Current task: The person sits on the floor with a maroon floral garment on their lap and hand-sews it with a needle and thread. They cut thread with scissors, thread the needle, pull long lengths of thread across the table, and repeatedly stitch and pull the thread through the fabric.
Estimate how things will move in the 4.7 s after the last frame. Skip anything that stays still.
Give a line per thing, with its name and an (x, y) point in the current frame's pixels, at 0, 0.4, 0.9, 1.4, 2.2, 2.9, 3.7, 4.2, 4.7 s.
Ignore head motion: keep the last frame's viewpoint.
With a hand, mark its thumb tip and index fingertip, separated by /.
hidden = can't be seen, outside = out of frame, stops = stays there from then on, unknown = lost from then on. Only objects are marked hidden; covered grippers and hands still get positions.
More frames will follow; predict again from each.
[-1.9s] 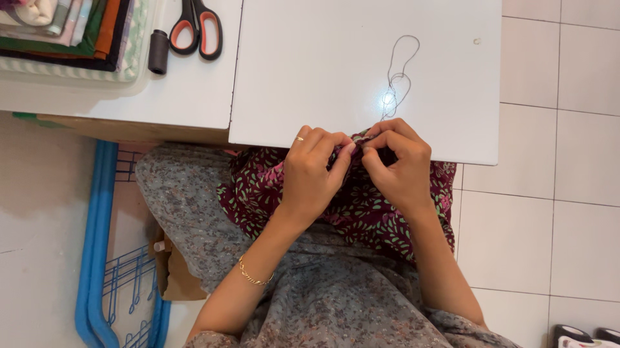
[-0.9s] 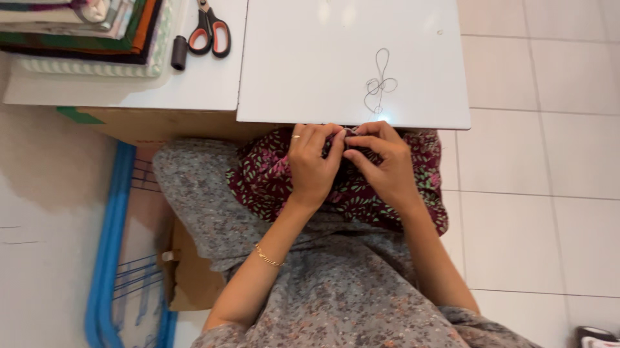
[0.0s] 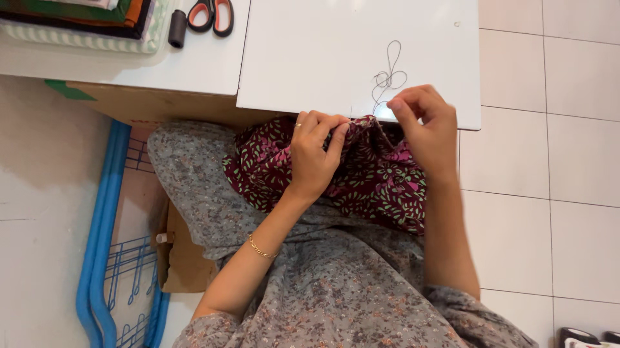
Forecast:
needle with dark thread: (388, 80) (397, 73) (386, 78) (375, 100) (361, 98) (359, 50) (362, 54) (366, 41) (369, 28)
left hand: (348, 125)/(346, 121) (343, 123)/(342, 120) (332, 117)/(331, 114) (330, 119)/(329, 115) (337, 122)/(338, 118) (342, 127)/(345, 125) (345, 122)/(349, 119) (346, 118)/(350, 116) (344, 116)/(348, 114)
right hand: (379, 107)/(382, 106) (358, 104)/(357, 98) (356, 140)/(362, 137) (348, 90)/(357, 96) (348, 60)/(346, 69) outside outside unknown

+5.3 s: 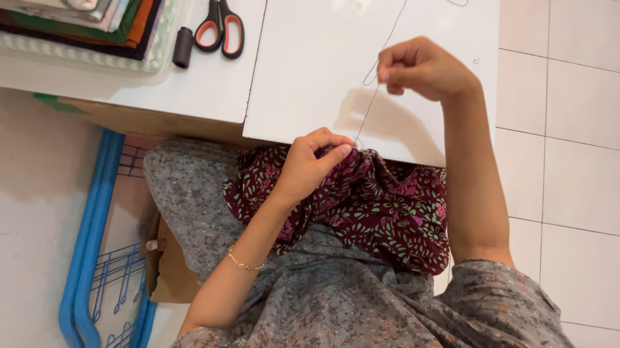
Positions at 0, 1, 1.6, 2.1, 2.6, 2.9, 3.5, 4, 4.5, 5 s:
maroon floral garment: (344, 203) (346, 207) (346, 207) (345, 207) (359, 210) (358, 207) (358, 206) (357, 209) (352, 211) (351, 210)
needle with dark thread: (378, 79) (383, 78) (385, 79) (380, 80) (395, 76) (398, 62) (404, 59) (419, 84) (413, 101) (414, 95)
left hand: (347, 150)/(351, 147) (353, 147)/(352, 143) (351, 144)/(351, 139) (352, 147)/(352, 142) (362, 157)/(362, 154) (363, 144)/(364, 144) (356, 135)/(357, 135) (352, 138)/(353, 138) (350, 136)/(350, 136) (350, 148)/(350, 147)
right hand: (381, 77)/(384, 83) (366, 146)/(370, 146) (360, 146)/(364, 145) (365, 133)/(371, 136) (425, 94)/(426, 85) outside (490, 15)/(489, 30) (490, 140)/(492, 129) (433, 184)/(438, 172) (444, 174)/(445, 175)

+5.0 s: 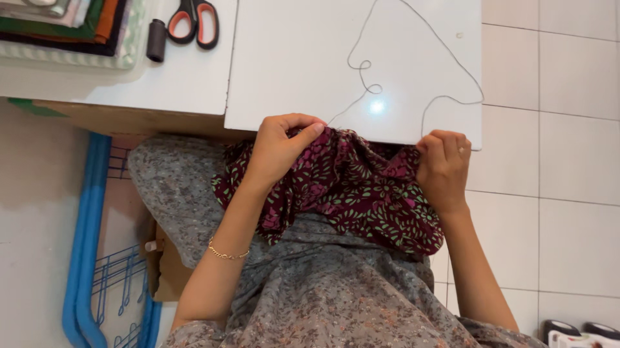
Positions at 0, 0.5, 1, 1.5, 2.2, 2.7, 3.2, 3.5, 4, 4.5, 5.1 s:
maroon floral garment: (329, 189) (328, 187) (331, 184) (348, 181) (356, 182) (350, 181) (348, 182) (340, 184) (337, 190) (337, 198) (334, 199)
needle with dark thread: (383, 68) (382, 68) (381, 74) (392, 68) (390, 78) (391, 75) (387, 74) (385, 74) (377, 78) (380, 94) (377, 99)
left hand: (321, 127)/(323, 126) (322, 129)/(325, 128) (329, 131)/(331, 130) (336, 132)/(337, 130) (346, 137)/(347, 136) (353, 140)/(354, 138) (353, 141)/(353, 140) (352, 143)/(351, 142) (343, 143)/(343, 141) (321, 162)/(323, 155) (329, 172)/(327, 163)
right hand: (422, 144)/(422, 144) (417, 139)/(418, 140) (413, 136)/(413, 134) (416, 132)/(416, 133) (449, 99)/(442, 91) (426, 137)/(426, 119) (416, 138)/(417, 118) (406, 139)/(409, 132) (384, 140)/(388, 141) (346, 165)/(347, 164) (349, 169)/(351, 169)

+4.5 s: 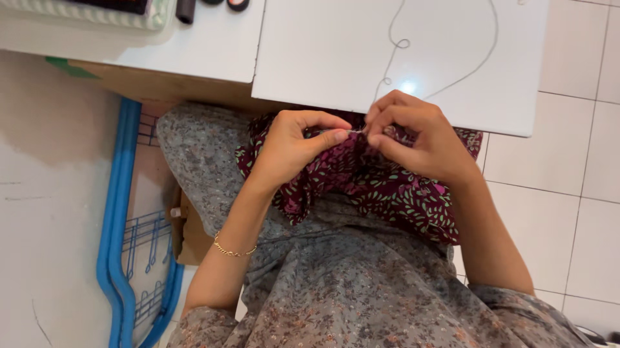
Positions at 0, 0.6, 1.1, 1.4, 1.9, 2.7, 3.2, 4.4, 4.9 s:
needle with dark thread: (417, 63) (413, 68) (411, 70) (409, 69) (411, 71) (413, 70) (411, 62) (396, 45) (406, 27)
left hand: (344, 136)/(347, 128) (352, 146)/(351, 137) (358, 157)/(346, 141) (356, 145)/(343, 139) (357, 136)/(344, 137) (367, 134)/(359, 115) (363, 118)/(364, 111) (338, 90)/(340, 86) (348, 92)/(352, 89)
right hand: (370, 140)/(372, 139) (374, 144)/(376, 145) (382, 147)/(386, 146) (381, 148)/(384, 144) (375, 142)/(382, 140) (378, 128)/(385, 131) (372, 132)/(374, 117) (402, 142)/(413, 140) (350, 74)/(353, 80)

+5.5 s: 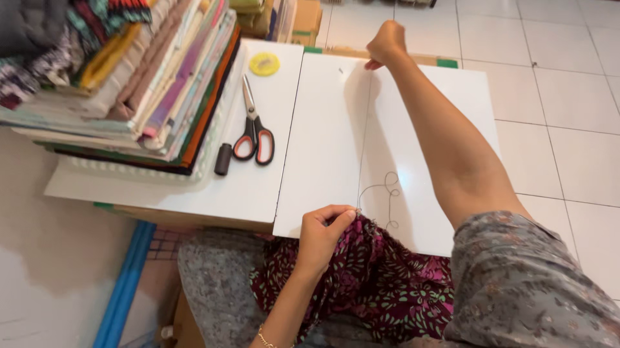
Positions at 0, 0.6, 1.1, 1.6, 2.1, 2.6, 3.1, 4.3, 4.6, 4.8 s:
maroon floral garment: (358, 280) (366, 278) (366, 272) (365, 267) (363, 266) (368, 284) (367, 283) (362, 281) (361, 284) (363, 286)
needle with dark thread: (368, 155) (365, 154) (388, 123) (390, 119) (365, 134) (378, 161) (378, 180) (381, 152) (378, 151) (373, 151)
left hand: (353, 214)/(357, 211) (361, 214)/(366, 212) (365, 206)/(371, 206) (361, 206)/(367, 206) (355, 201)/(359, 200) (353, 215)/(359, 212) (350, 214)/(355, 211) (350, 214)/(356, 211) (359, 225)/(364, 222) (369, 235)/(375, 232)
right hand: (372, 35)/(374, 39) (367, 164)/(355, 183) (377, 36)/(374, 45) outside/(390, 4) (358, 107)/(353, 129) (357, 184)/(381, 189) (380, 167)/(399, 174) (415, 80)/(422, 104) (377, 90)/(391, 106) (362, 109)/(382, 121)

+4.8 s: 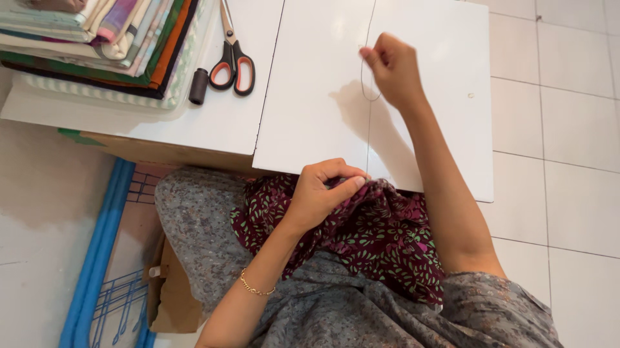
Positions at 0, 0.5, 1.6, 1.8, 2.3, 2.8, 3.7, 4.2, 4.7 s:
needle with dark thread: (370, 100) (389, 140) (395, 152) (395, 152) (394, 146) (400, 151) (363, 171) (357, 169) (382, 162)
left hand: (358, 182)/(365, 180) (338, 158)/(344, 156) (331, 162)/(337, 160) (331, 163)/(336, 161) (331, 165)/(336, 164) (332, 167)/(336, 166) (342, 176)/(345, 174) stops
right hand: (364, 50)/(383, 66) (366, 246)/(397, 251) (418, 125)/(413, 119) (415, 141)/(411, 136) (371, 171)/(386, 174) (452, 108)/(451, 111) (374, 160)/(373, 163) (367, 164)/(359, 175) (378, 177)/(369, 184)

